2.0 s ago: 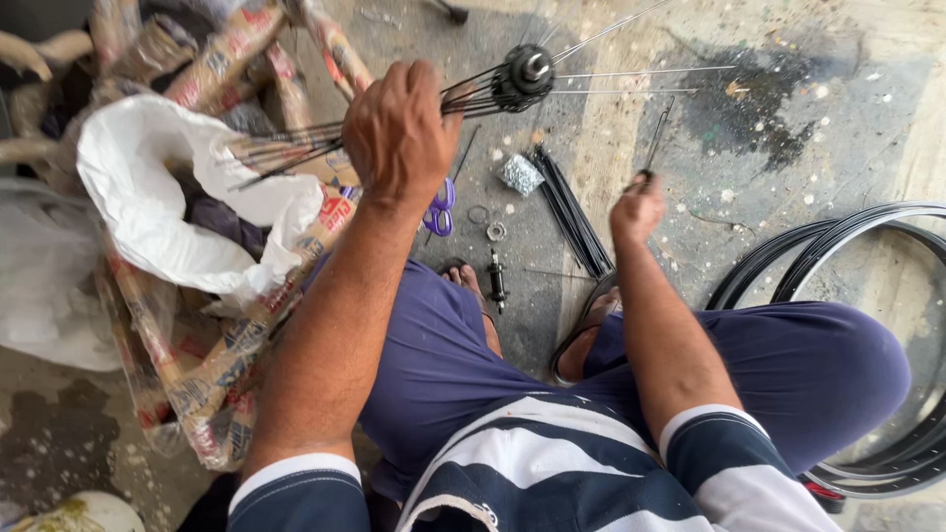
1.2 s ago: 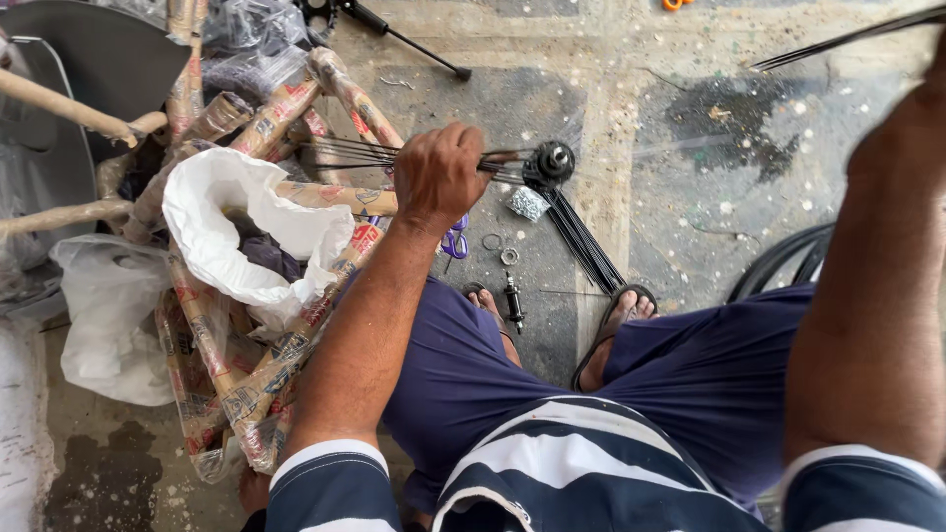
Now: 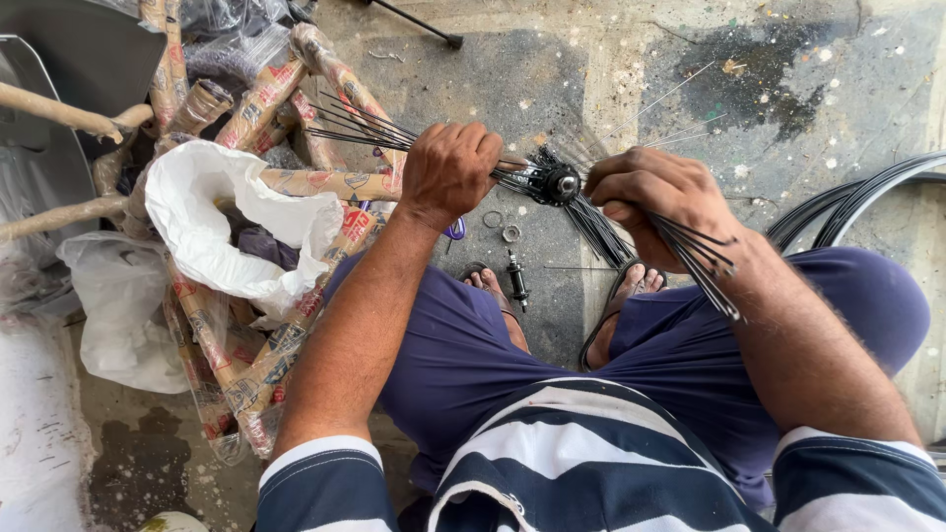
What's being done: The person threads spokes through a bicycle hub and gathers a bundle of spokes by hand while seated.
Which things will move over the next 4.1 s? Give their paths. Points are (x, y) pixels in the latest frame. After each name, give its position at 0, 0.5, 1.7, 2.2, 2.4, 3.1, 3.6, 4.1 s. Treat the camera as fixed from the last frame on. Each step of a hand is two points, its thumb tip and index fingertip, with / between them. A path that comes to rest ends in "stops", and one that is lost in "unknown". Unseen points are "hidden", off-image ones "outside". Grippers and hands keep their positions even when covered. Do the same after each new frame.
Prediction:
black bicycle hub with threaded spokes: (554, 183) (554, 179) (553, 173) (559, 155) (563, 150) (565, 144) (557, 141) (548, 139)
bunch of black spokes: (658, 222) (741, 147) (716, 150) (776, 112) (790, 115) (769, 88) (688, 101) (752, 79)
left hand: (501, 149)/(483, 156) (499, 149)/(479, 151) (506, 149)/(474, 151) (480, 125)/(475, 140) (480, 126)/(477, 138) (490, 111)/(480, 130) (510, 121)/(470, 129) (505, 119)/(464, 129)
right hand: (598, 202)/(605, 194) (700, 144)/(670, 147) (661, 143)/(643, 149) (710, 98)/(687, 98) (766, 108)/(738, 119) (710, 66)/(692, 85) (629, 98)/(620, 111) (693, 68)/(675, 87)

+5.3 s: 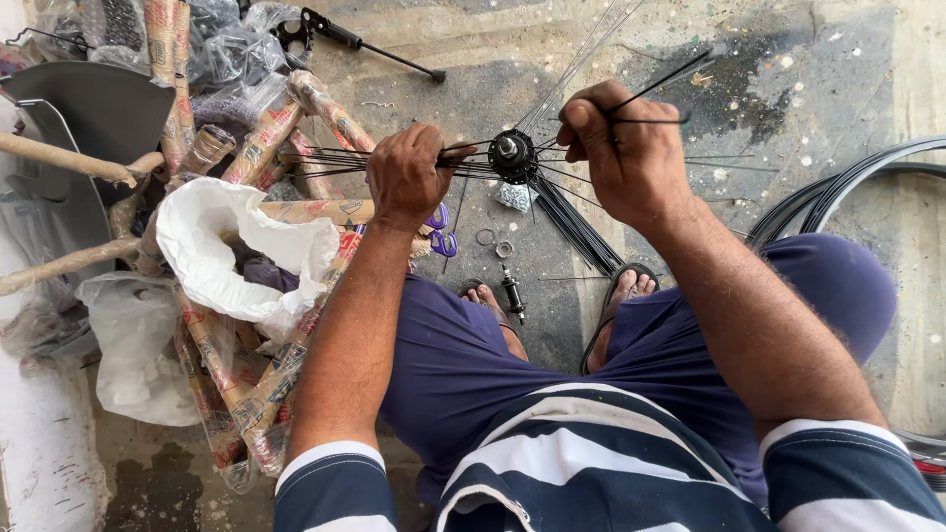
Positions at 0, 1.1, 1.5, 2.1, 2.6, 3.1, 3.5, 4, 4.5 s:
black bicycle hub with threaded spokes: (513, 155) (511, 161) (497, 132) (499, 115) (485, 105) (482, 106) (494, 117) (505, 122) (500, 124)
bunch of black spokes: (621, 112) (596, 93) hidden hidden hidden hidden hidden hidden hidden
bunch of black spokes: hidden hidden hidden (558, 206) (602, 206) (599, 238) (639, 107) (600, 100) (573, 112)
left hand: (475, 145)/(431, 155) (469, 147)/(431, 151) (450, 133)/(418, 141) (444, 133)/(424, 135) (423, 111)/(413, 125) (426, 124)/(408, 128) (428, 122)/(419, 132) (428, 117)/(430, 134) (442, 122)/(427, 137)
right hand: (572, 106)/(572, 119) (540, 84)/(533, 106) (502, 287)/(515, 277) (579, 219)/(582, 220) (599, 207)/(592, 204) (597, 240)/(593, 241) (586, 120)/(583, 116) (554, 107)/(551, 107) (529, 115)/(526, 121)

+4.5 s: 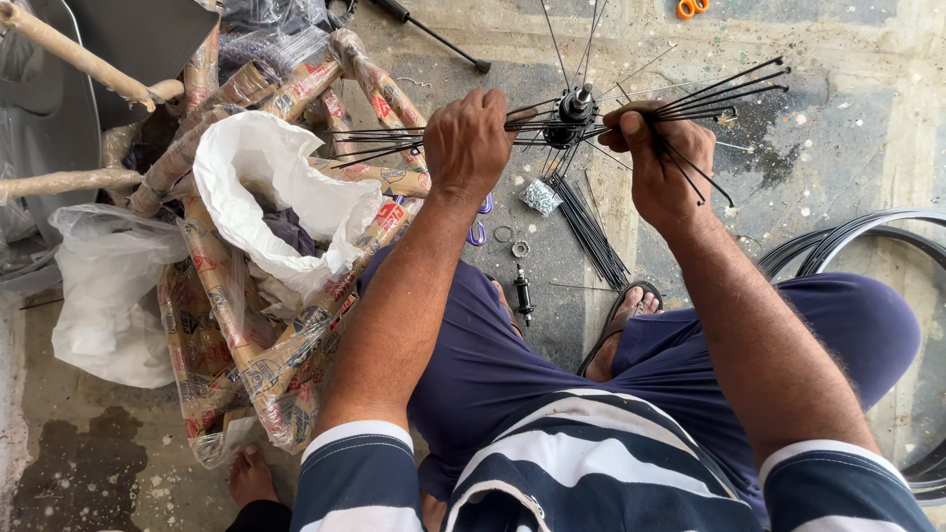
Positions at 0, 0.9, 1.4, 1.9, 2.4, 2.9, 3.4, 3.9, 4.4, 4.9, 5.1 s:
black bicycle hub with threaded spokes: (569, 118) (574, 120) (576, 123) (567, 186) (555, 204) (554, 202) (565, 182) (641, 101) (727, 106) (710, 169) (700, 171)
bunch of black spokes: (668, 115) (662, 122) (656, 128) (740, 143) (674, 187) (638, 165) (911, 107) outside (842, 133) (798, 105) (791, 107)
left hand: (510, 106)/(493, 118) (516, 113)/(495, 119) (510, 107)/(495, 124) (544, 154)/(488, 155) (542, 161)/(485, 160) (539, 162)/(484, 161) (555, 136)/(509, 120) (663, 27)/(589, 32) outside (753, 76)/(684, 56) (742, 67)/(675, 59)
right hand: (626, 110)/(613, 117) (626, 111)/(622, 115) (636, 127)/(635, 129) (682, 116)/(670, 124) (623, 161)/(634, 164) (593, 169)/(597, 163) (916, 39)/(853, 49) outside (837, 59)/(804, 48) (717, 74)/(715, 97) (714, 70)/(716, 97)

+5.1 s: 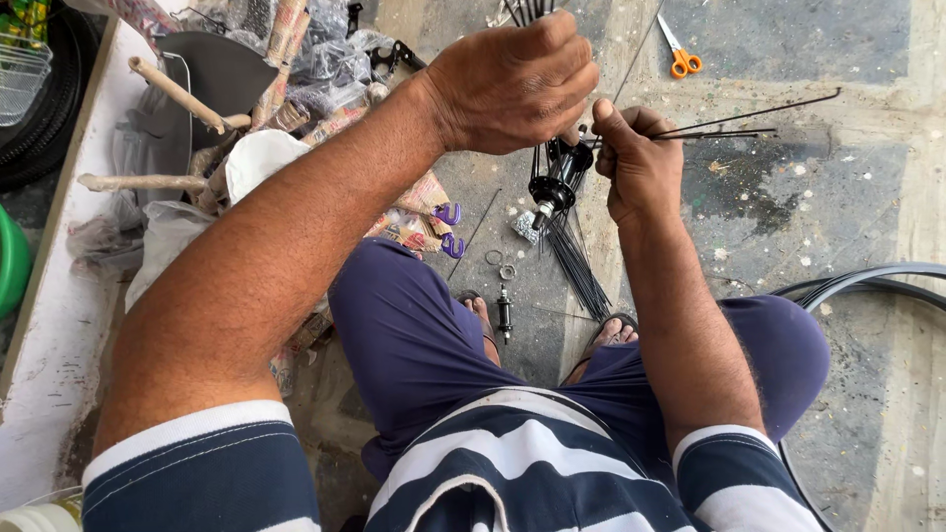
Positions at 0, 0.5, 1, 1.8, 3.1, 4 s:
black bicycle hub with threaded spokes: (560, 174) (553, 184) (550, 183) (542, 193) (529, 197) (495, 130)
bunch of black spokes: (673, 134) (662, 135) (659, 138) (653, 138) (676, 141) (558, 234)
left hand: (577, 94)/(527, 87) (574, 104)/(519, 99) (564, 101)/(504, 97) (548, 110)/(504, 112) (541, 112)/(486, 122) (447, 47)/(432, 53)
right hand: (605, 104)/(611, 126) (594, 114)/(599, 116) (603, 112)/(596, 115) (582, 121)/(589, 129) (641, 117)/(639, 129) (514, 251)/(516, 251)

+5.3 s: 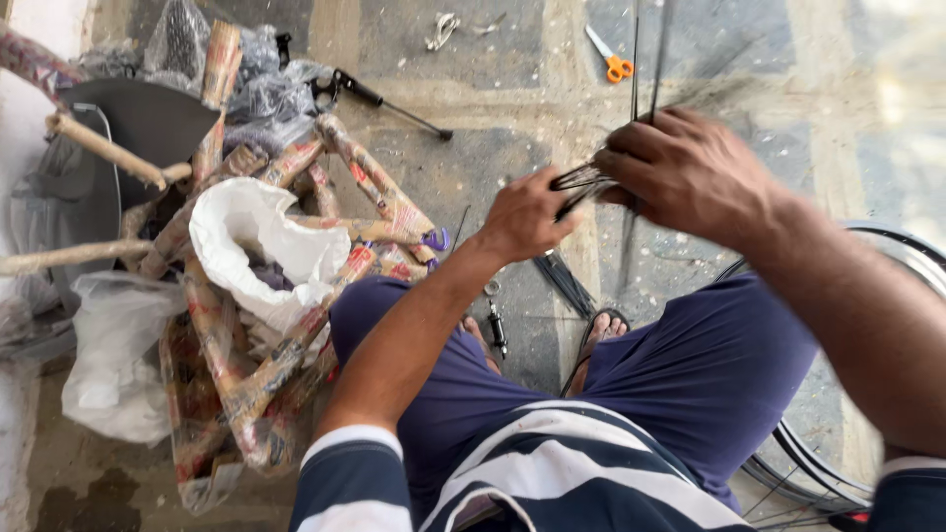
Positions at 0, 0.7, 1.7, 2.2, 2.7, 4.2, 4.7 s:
black bicycle hub with threaded spokes: (621, 174) (486, 199) (488, 205) (491, 205) (490, 198) (490, 190) (490, 188)
bunch of black spokes: (647, 133) (636, 171) (568, 154) (553, 162) (625, 143) (597, 138) (569, 129)
left hand: (576, 215)/(558, 214) (473, 147)/(486, 171) (476, 150)/(494, 168) (477, 150)/(496, 168) (474, 147)/(491, 161) (461, 143)/(481, 158) (462, 142)/(481, 159)
right hand: (606, 195)/(600, 160) (615, 168)/(593, 182) (531, 128)/(536, 169) (516, 137)/(521, 178) (607, 122)/(586, 159) (546, 133)/(549, 138) (547, 104)/(533, 148)

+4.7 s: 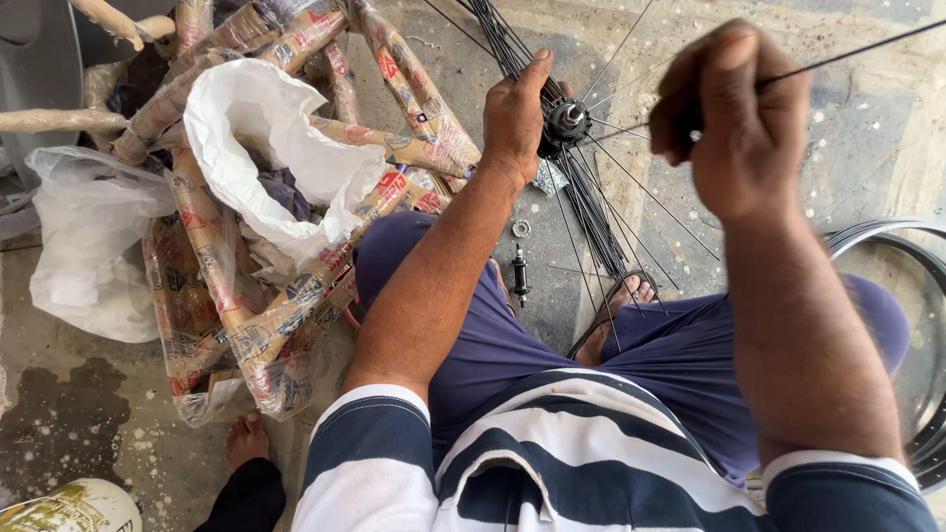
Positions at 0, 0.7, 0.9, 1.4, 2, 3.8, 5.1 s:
black bicycle hub with threaded spokes: (563, 124) (545, 121) (532, 115) (548, 92) (554, 98) (543, 91) (558, 91)
few black spokes: hidden hidden hidden (621, 210) (723, 86) (847, 78) (709, 85)
left hand: (543, 56)/(560, 84) (522, 56)/(543, 80) (503, 48)/(518, 63) (507, 32)/(532, 51) (516, 34)/(539, 56) (503, 30)/(525, 45) (515, 28)/(540, 49)
right hand: (745, 46)/(679, 101) (857, 6)/(793, 23) (694, 139)/(694, 148) (613, 206)/(611, 199) (723, 90)/(738, 80) (868, 68)/(851, 78) (658, 96)/(651, 97)

